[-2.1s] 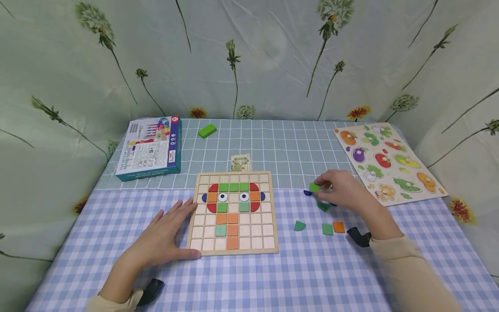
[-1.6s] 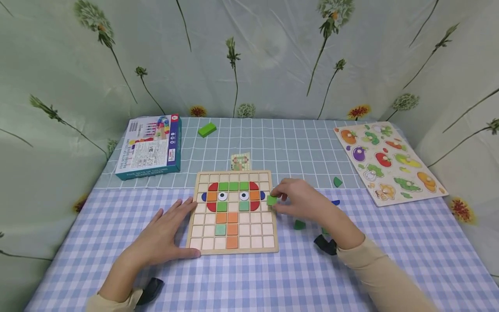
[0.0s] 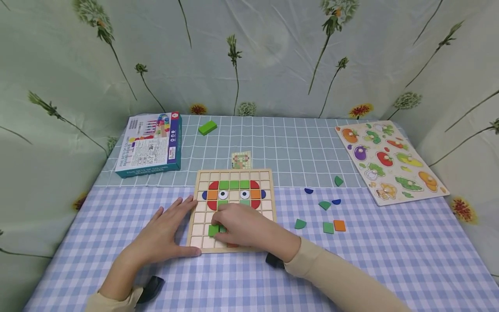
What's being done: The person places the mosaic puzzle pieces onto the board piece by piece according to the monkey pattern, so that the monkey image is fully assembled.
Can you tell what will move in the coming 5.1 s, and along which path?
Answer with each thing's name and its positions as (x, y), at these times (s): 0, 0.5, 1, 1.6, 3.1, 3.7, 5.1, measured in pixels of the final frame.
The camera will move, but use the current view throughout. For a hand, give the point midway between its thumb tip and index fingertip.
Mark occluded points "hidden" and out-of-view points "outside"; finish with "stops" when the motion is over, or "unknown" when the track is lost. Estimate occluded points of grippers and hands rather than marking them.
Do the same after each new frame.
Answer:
teal green square tile: (328, 227) (328, 227) (328, 227) hidden (328, 227) (314, 221) (221, 240)
right hand: (212, 233) (209, 231) (209, 233) (255, 222) (327, 235) (311, 227) (219, 245)

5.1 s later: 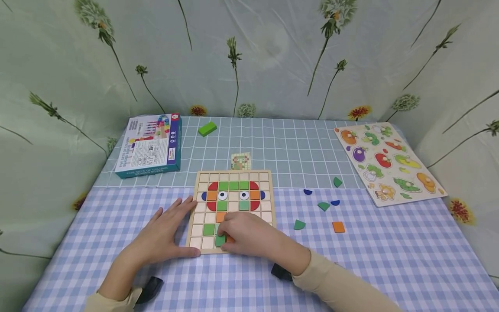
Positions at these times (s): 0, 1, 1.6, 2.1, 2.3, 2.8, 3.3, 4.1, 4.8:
orange square tile: (338, 227) (338, 227) (338, 227) (338, 227) (338, 227) (338, 227) (338, 227) (335, 223) (309, 217)
right hand: (219, 245) (217, 246) (226, 244) (302, 225) (329, 228) (345, 233) (340, 232) (338, 230) (312, 224)

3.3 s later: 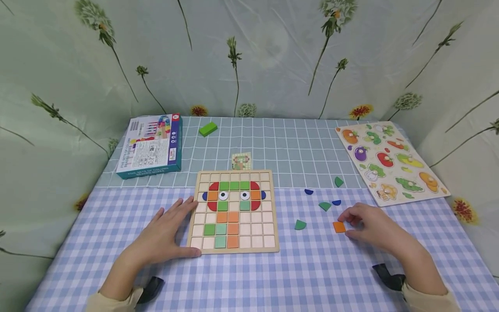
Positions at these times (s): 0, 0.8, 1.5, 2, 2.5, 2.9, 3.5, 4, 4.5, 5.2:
orange square tile: (339, 227) (336, 224) (310, 217) (271, 217) (236, 227) (218, 233) (208, 238) (208, 242) stops
right hand: (342, 232) (339, 230) (313, 224) (276, 222) (241, 228) (222, 235) (212, 241) (211, 244) (217, 237) (310, 207)

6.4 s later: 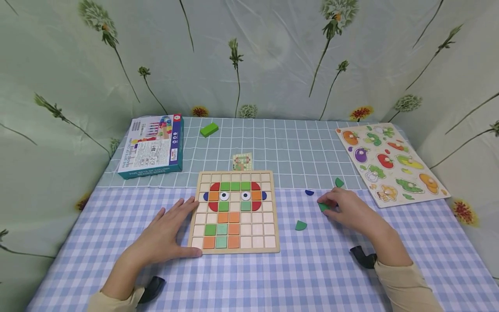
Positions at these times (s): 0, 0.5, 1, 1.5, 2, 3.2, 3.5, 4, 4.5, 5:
green quarter-circle tile: (324, 207) (318, 206) (289, 208) (255, 222) (247, 228) stops
right hand: (319, 211) (314, 210) (286, 212) (253, 225) (243, 232) (239, 237) (237, 241) (257, 230) (294, 230) (294, 231)

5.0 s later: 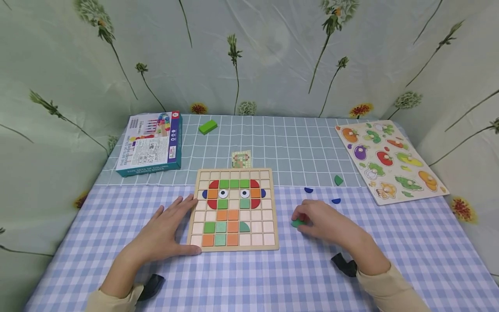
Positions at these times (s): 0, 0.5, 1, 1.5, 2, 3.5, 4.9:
green quarter-circle tile: (297, 223) (298, 218) (300, 221) (299, 218) (261, 212) (211, 216) (210, 217)
right hand: (293, 229) (295, 224) (293, 226) (297, 223) (260, 217) (206, 221) (336, 180)

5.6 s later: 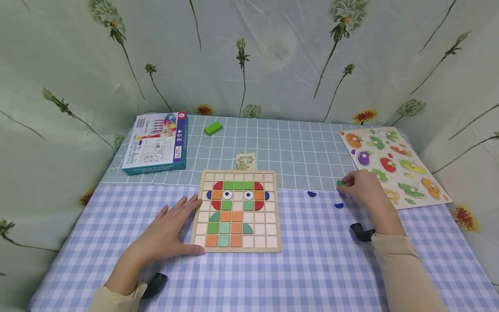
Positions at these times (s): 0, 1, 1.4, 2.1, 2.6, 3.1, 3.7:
green quarter-circle tile: (342, 184) (283, 188) (243, 207) (204, 236) (201, 238) stops
right hand: (340, 187) (282, 193) (241, 211) (202, 239) (200, 243) stops

